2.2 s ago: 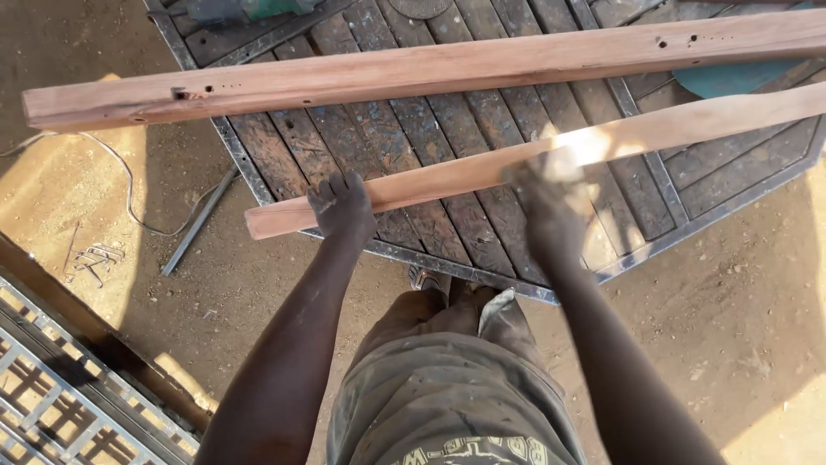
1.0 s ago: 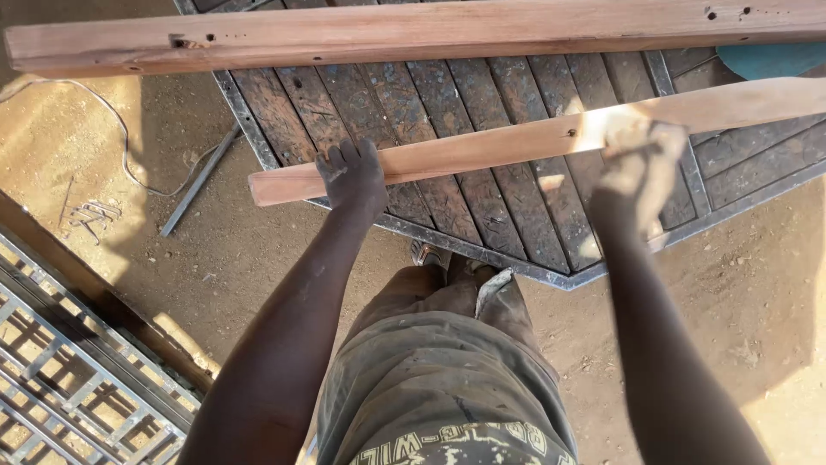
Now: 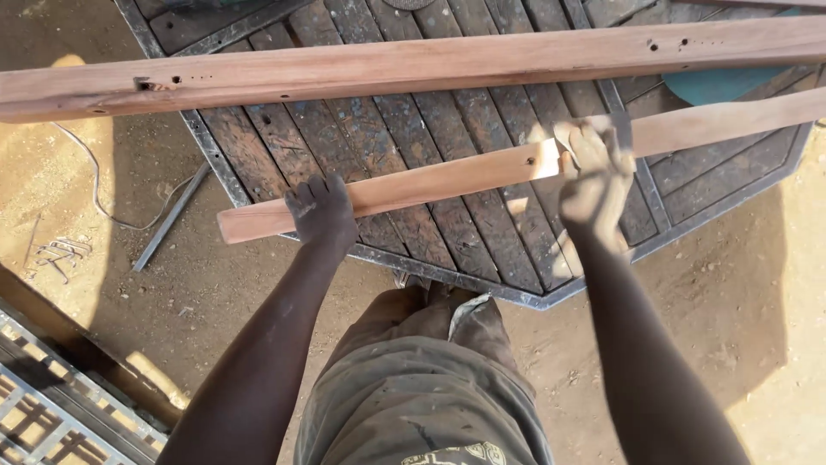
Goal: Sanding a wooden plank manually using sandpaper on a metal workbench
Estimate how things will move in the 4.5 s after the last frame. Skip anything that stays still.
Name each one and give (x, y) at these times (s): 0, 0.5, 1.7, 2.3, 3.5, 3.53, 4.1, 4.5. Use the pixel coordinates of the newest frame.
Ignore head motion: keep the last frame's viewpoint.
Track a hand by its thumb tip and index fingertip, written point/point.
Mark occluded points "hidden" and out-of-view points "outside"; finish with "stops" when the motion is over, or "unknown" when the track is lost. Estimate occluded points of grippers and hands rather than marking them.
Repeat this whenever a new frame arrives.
long narrow wooden plank with drilled holes: (723, 123) (748, 120) (733, 128) (738, 118) (725, 122) (726, 123) (742, 124) (739, 129)
small dark piece of sandpaper: (608, 132) (648, 138) (702, 139) (753, 112) (747, 116) (744, 119) (758, 131) (746, 132)
left hand: (345, 214)/(336, 191) (344, 214)/(335, 192) (544, 184)/(524, 149) (543, 179)/(533, 147) (541, 184)/(531, 151) (541, 185)/(531, 153) (548, 184)/(536, 155) (544, 177)/(536, 152)
right hand: (556, 159)/(562, 137) (588, 163)/(587, 143) (663, 162)/(677, 128) (703, 133)/(707, 104) (713, 139)/(714, 115) (710, 135)/(713, 110) (695, 140)/(706, 112) (702, 158)/(707, 124)

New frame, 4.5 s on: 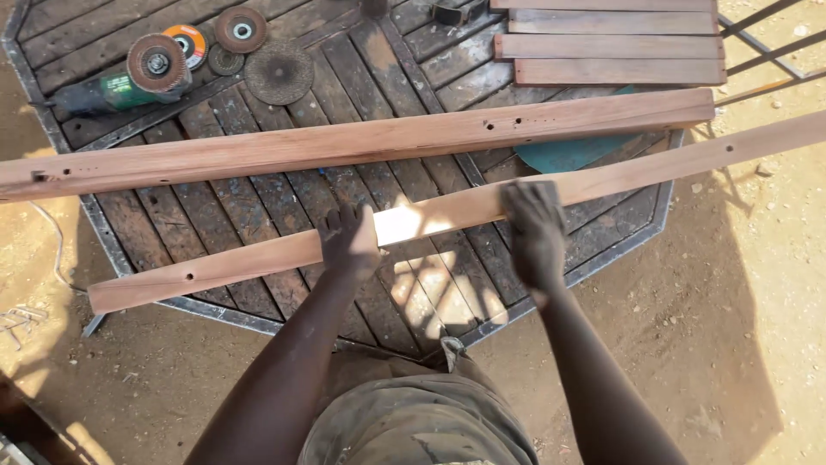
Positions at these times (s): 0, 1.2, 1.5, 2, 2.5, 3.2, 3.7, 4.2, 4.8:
long narrow wooden plank with drilled holes: (539, 194) (540, 191) (530, 191) (536, 193) (538, 191) (533, 186) (530, 190) (516, 188) (506, 193)
small dark piece of sandpaper: (532, 198) (530, 211) (480, 217) (524, 217) (470, 231) (497, 200) (490, 208) (378, 222) (428, 219)
left hand: (374, 241)/(363, 219) (372, 246)/(364, 223) (371, 246)/(364, 224) (367, 245)/(364, 224) (373, 244)/(368, 223) (378, 245)/(364, 219) (373, 254)/(357, 214) (321, 253)/(321, 214) (329, 258)/(323, 219)
right hand: (504, 221)/(495, 191) (488, 238)/(481, 211) (461, 251)/(462, 231) (479, 247)/(472, 212) (466, 267)/(455, 236) (443, 241)/(451, 216) (453, 240)/(457, 208) (408, 224)/(405, 210) (447, 232)/(446, 211)

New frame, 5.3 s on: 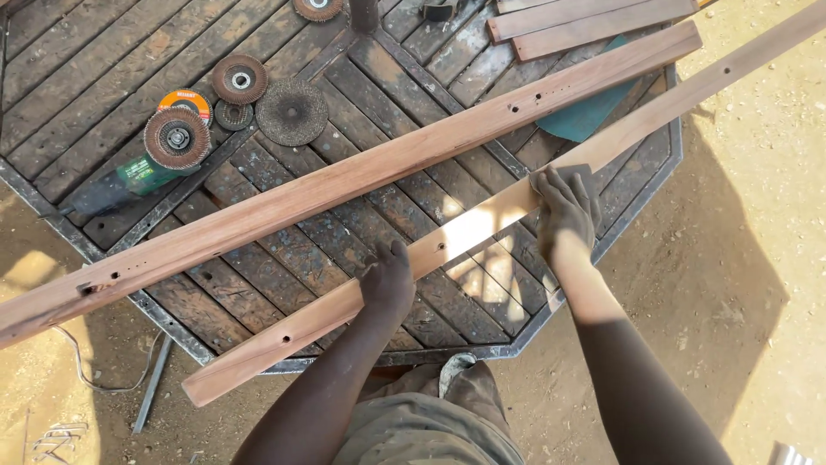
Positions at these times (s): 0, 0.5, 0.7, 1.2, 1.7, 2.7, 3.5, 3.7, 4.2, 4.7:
long narrow wooden plank with drilled holes: (574, 165) (574, 166) (578, 169) (583, 154) (583, 163) (579, 173) (481, 222) (483, 228) (498, 217) (512, 214)
small dark piece of sandpaper: (570, 182) (519, 206) (531, 207) (573, 181) (571, 189) (584, 188) (462, 236) (463, 241) (489, 223) (497, 215)
left hand: (411, 284)/(393, 249) (413, 283)/(396, 255) (411, 285)/(394, 259) (412, 283)/(396, 256) (410, 283)/(393, 254) (405, 300)/(390, 267) (299, 333)/(289, 308) (358, 314)/(337, 280) (467, 260)/(437, 238) (482, 247)/(449, 232)
right hand: (530, 215)/(522, 193) (501, 242)/(499, 218) (520, 224)/(516, 211) (531, 224)/(529, 198) (537, 200)/(525, 181) (551, 209)/(549, 183) (459, 273)/(464, 280) (469, 271)/(474, 276) (488, 235)/(485, 224) (500, 232)/(489, 208)

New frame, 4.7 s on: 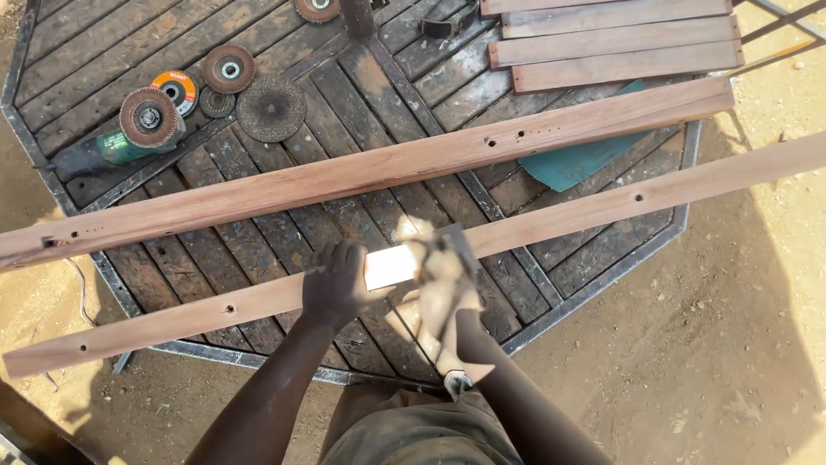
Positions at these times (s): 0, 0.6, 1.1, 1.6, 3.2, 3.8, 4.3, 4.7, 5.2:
small dark piece of sandpaper: (447, 248) (452, 252) (442, 255) (430, 268) (470, 260) (466, 258) (493, 263) (486, 265) (491, 239)
left hand: (399, 283)/(364, 261) (389, 282)/(366, 258) (397, 282)/(363, 260) (388, 277)/(365, 262) (381, 281)/(365, 265) (370, 270)/(362, 262) (383, 274)/(365, 262) (385, 281)/(362, 263) (393, 278)/(365, 258)
right hand: (446, 267)/(440, 240) (454, 290)/(442, 272) (471, 265)/(465, 233) (442, 266)/(447, 243) (462, 281)/(469, 263) (459, 312)/(465, 303) (466, 297)/(473, 269) (484, 297)/(478, 273) (485, 274)/(472, 246)

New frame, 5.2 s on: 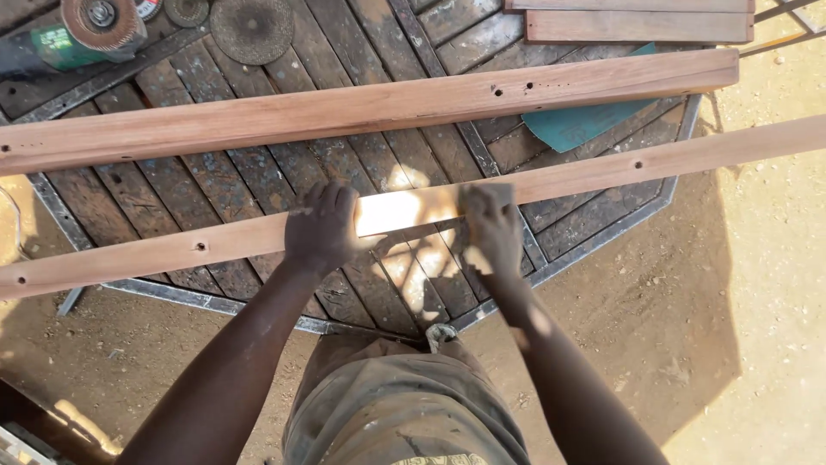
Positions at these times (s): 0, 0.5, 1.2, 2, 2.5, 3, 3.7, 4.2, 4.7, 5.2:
long narrow wooden plank with drilled holes: (423, 205) (418, 206) (423, 208) (403, 211) (403, 208) (413, 209) (408, 211) (408, 209) (405, 211) (402, 213)
small dark piece of sandpaper: (488, 198) (479, 183) (417, 225) (441, 217) (414, 221) (411, 236) (438, 237) (425, 236) (439, 238) (425, 242)
left hand: (383, 229)/(354, 206) (375, 221)/(354, 208) (373, 236)/(355, 204) (326, 248)/(312, 206) (318, 249)/(314, 204) (317, 247)/(314, 203) (313, 247)/(312, 207) (316, 245)/(316, 206) stops
right hand: (478, 234)/(468, 203) (466, 209)/(452, 183) (415, 237)/(413, 239) (415, 238)/(429, 197) (413, 230)/(429, 208) (386, 247)/(396, 220) (409, 250)/(411, 241) (396, 240)/(399, 236) (416, 253)/(412, 241) (402, 249)/(399, 229)

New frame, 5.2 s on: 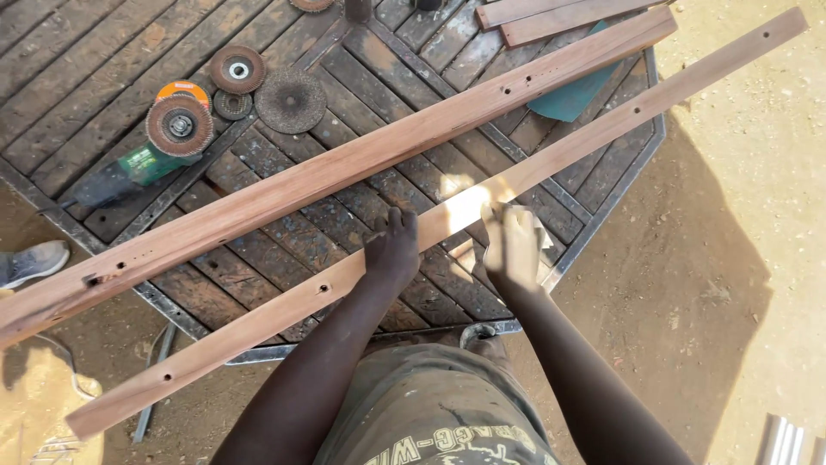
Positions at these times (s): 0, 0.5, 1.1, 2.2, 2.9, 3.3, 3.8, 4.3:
long narrow wooden plank with drilled holes: (481, 199) (477, 200) (481, 198) (495, 191) (503, 183) (509, 171) (506, 179) (500, 185)
small dark piece of sandpaper: (508, 214) (509, 234) (468, 269) (463, 259) (478, 244) (473, 243) (480, 242) (484, 235)
left hand: (420, 254)/(403, 217) (425, 252)/(404, 217) (463, 238)/(454, 219) (458, 232)/(459, 213) (475, 214)/(458, 214) (491, 191)/(473, 208) (492, 218)/(474, 217) (483, 213)/(462, 216)
right hand: (492, 227)/(482, 213) (507, 227)/(507, 209) (472, 242)/(478, 229) (472, 231)/(478, 231) (477, 238)/(478, 224) (475, 246)/(482, 223) (484, 244)/(489, 224) (474, 241)/(481, 226)

